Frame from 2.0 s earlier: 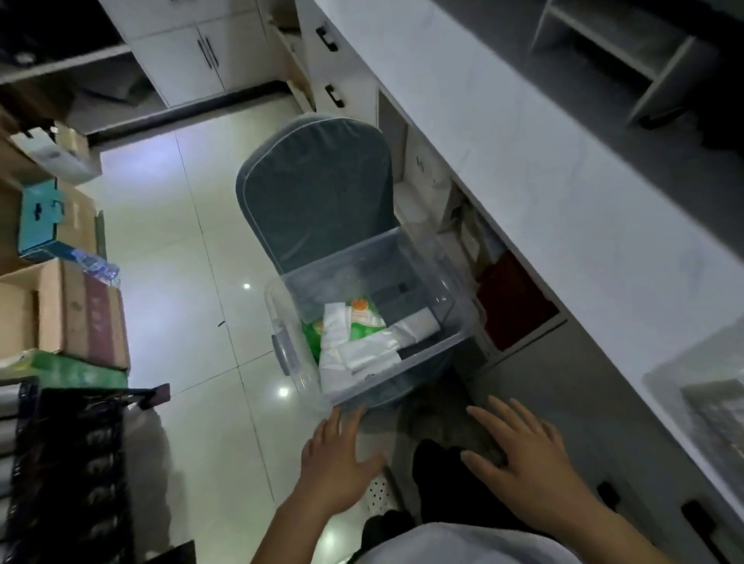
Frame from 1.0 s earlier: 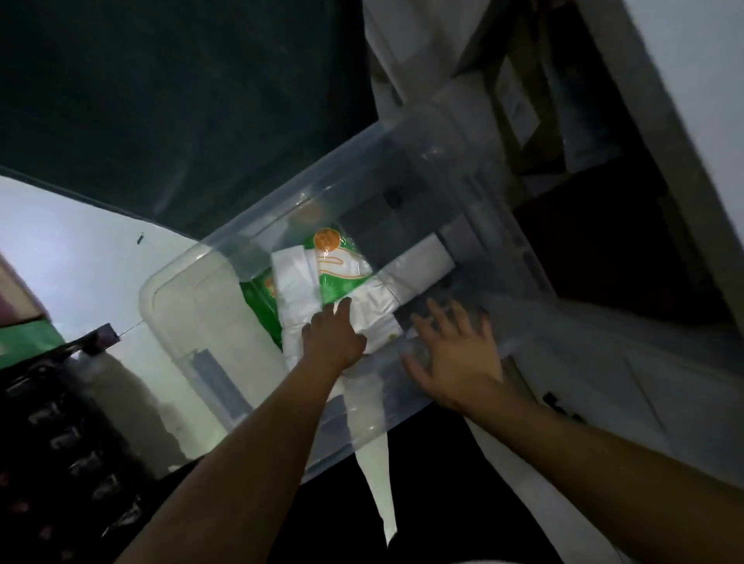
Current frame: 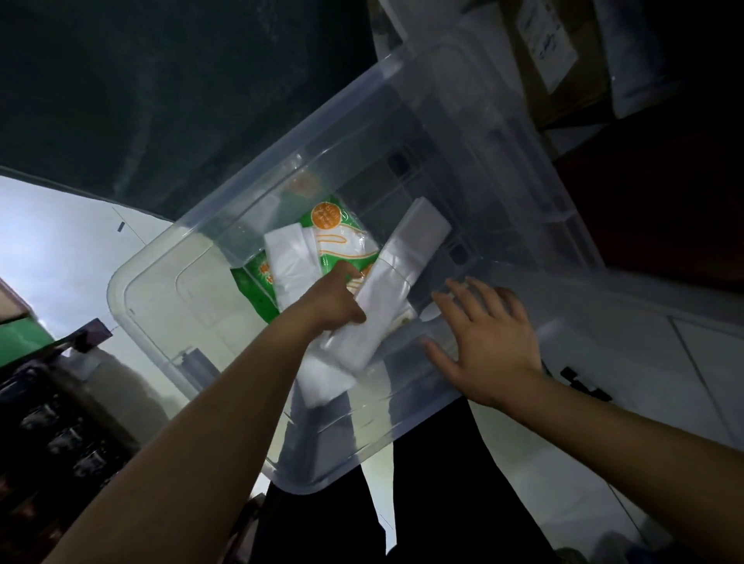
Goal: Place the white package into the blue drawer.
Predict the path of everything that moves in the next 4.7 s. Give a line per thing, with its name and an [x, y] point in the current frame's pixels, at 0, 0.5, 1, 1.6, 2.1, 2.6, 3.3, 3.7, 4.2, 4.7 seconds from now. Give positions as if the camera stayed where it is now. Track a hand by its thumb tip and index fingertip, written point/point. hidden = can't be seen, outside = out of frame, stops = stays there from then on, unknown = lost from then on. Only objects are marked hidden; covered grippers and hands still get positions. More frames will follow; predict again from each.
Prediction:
banded white plastic bag bundle: [374, 302] [386, 336] [382, 355] [654, 540] hidden hidden outside outside outside outside
left hand: [367, 316]/[360, 280] [362, 405]/[361, 336] [331, 490]/[331, 361] outside/[742, 421] unknown
right hand: [428, 340]/[441, 297] [402, 311]/[419, 273] [384, 403]/[385, 263] outside unknown

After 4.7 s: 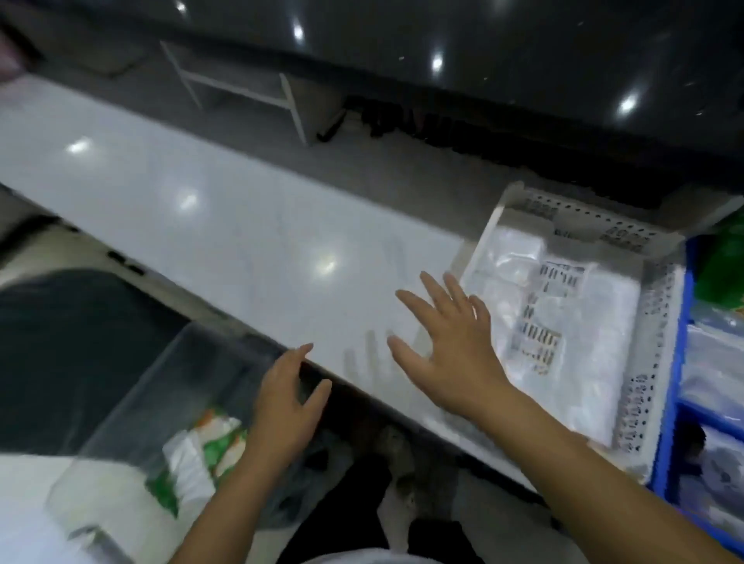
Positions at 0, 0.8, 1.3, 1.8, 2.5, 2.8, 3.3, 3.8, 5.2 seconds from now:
banded white plastic bag bundle: [192, 479] [192, 479] [198, 490] [203, 476] [141, 407] [255, 414] [493, 420] [534, 336] [496, 299]
left hand: [324, 386]/[308, 352] [169, 512]/[157, 498] [196, 472]/[173, 476] [191, 472]/[187, 469] [127, 420]/[136, 383] [222, 379]/[239, 357] [452, 305]/[451, 293] [529, 214]/[520, 209] [551, 258]/[565, 229]
right hand: [385, 341]/[388, 294] [233, 506]/[235, 464] [245, 511]/[239, 467] [251, 513]/[241, 469] [186, 436]/[189, 417] [284, 465]/[283, 431] [492, 474]/[490, 446] [528, 419]/[566, 359] [426, 344]/[475, 310]

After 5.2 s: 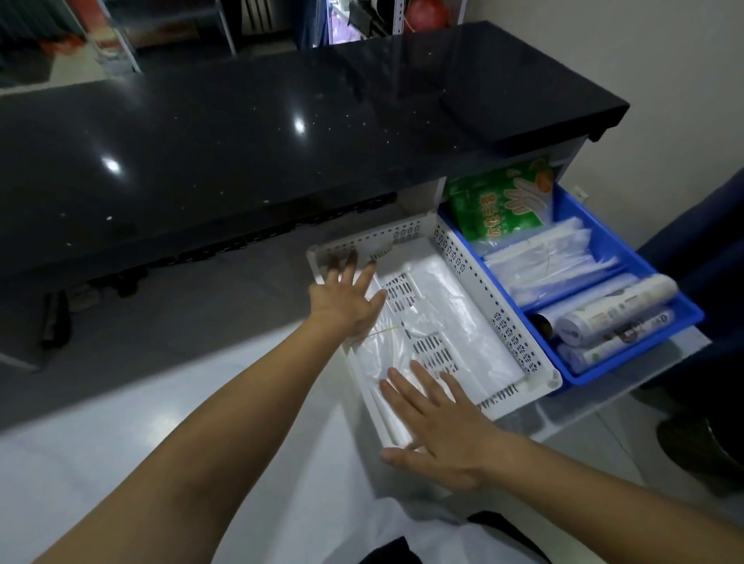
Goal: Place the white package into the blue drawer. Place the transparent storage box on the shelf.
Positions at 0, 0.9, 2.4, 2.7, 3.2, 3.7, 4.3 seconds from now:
left hand: [385, 287]/[371, 257] [329, 520]/[262, 505] outside outside outside outside outside
right hand: [383, 451]/[382, 378] [453, 561]/[405, 466] outside outside outside outside outside

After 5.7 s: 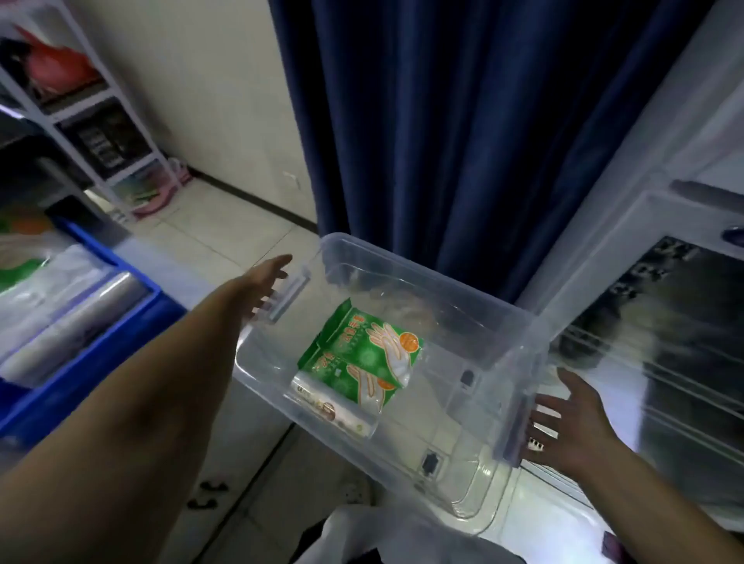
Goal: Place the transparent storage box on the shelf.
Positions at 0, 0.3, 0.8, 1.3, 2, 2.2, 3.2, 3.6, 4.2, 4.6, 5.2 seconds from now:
transparent storage box: [393, 378] [376, 317] [340, 256] [249, 201] [177, 168] [160, 160] outside outside outside outside outside
left hand: [290, 257]/[291, 281] [291, 185]/[297, 207] [263, 152]/[264, 175] [142, 126]/[143, 152] [67, 112]/[76, 136] [48, 114]/[60, 137] outside outside outside outside outside
right hand: [545, 366]/[518, 392] [508, 314]/[476, 330] [431, 202]/[415, 214] [305, 125]/[300, 136] [207, 77]/[202, 91] [179, 68]/[177, 81] outside outside outside outside outside

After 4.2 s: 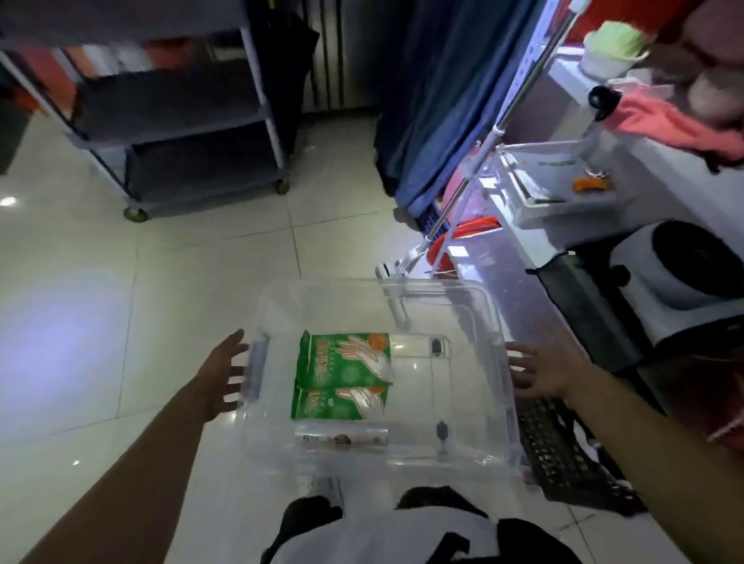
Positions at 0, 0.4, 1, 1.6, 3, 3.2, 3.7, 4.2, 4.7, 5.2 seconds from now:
transparent storage box: [381, 384] [400, 292] [402, 296] [405, 351] [414, 353] stops
transparent box lid: hidden hidden [496, 277] [496, 277] [488, 303] [481, 307] [446, 301] [425, 289] [409, 335] [416, 337]
left hand: [245, 335]/[255, 352] [324, 202]/[328, 221] [384, 211]/[380, 222] [400, 284]/[407, 290] [462, 299]/[479, 297] [459, 296]/[473, 300] [432, 294]/[450, 299] [446, 256]/[458, 251] [452, 296]/[467, 295] [462, 302]/[470, 303]
right hand: [528, 317]/[501, 351] [545, 309]/[504, 325] [484, 351]/[460, 361] [444, 403]/[433, 414] [421, 387]/[444, 393] [420, 387]/[441, 392] [387, 398]/[414, 400] [392, 391]/[432, 395] [437, 397]/[460, 417] [452, 396]/[470, 409]

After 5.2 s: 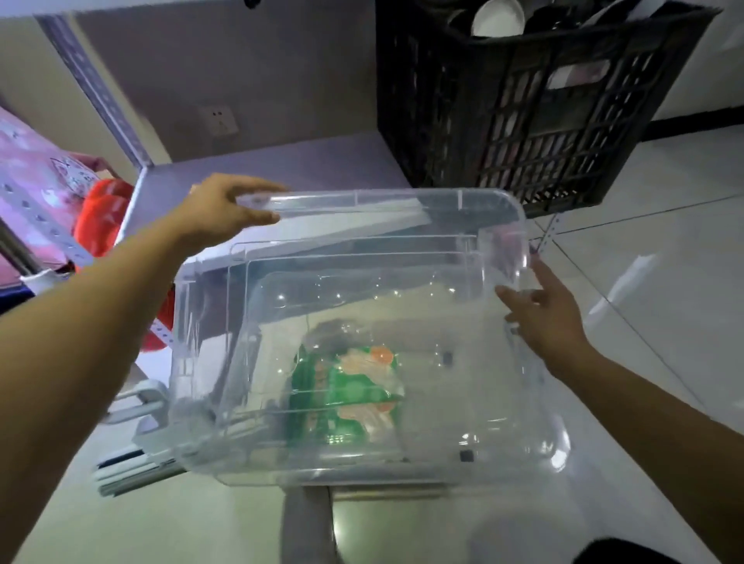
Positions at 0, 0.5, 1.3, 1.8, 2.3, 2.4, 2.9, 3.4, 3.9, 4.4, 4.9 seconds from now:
transparent storage box: [366, 384] [366, 384] [366, 384] [366, 384] [366, 384] [366, 384] [366, 384] [366, 384] [366, 384] [366, 384] [381, 402]
transparent box lid: [366, 340] [381, 367] [369, 406] [363, 405] [363, 405] [363, 405] [363, 405] [363, 405] [363, 405] [363, 405] [375, 401]
left hand: [282, 217]/[293, 191] [264, 352]/[261, 326] [252, 426]/[256, 380] [204, 378]/[225, 406] [241, 405]/[226, 397] [239, 404]/[223, 390] [369, 428]/[364, 374] [368, 429]/[363, 378] [367, 429]/[363, 378] [256, 471]/[244, 409] [220, 516]/[224, 466]
right hand: [501, 285]/[525, 252] [472, 355]/[478, 317] [467, 390]/[479, 350] [254, 432]/[267, 374] [253, 430]/[265, 378] [249, 428]/[261, 374] [470, 329]/[500, 294] [526, 300]/[526, 332] [499, 343]/[517, 337] [574, 389]/[552, 390] [550, 415]/[532, 394]

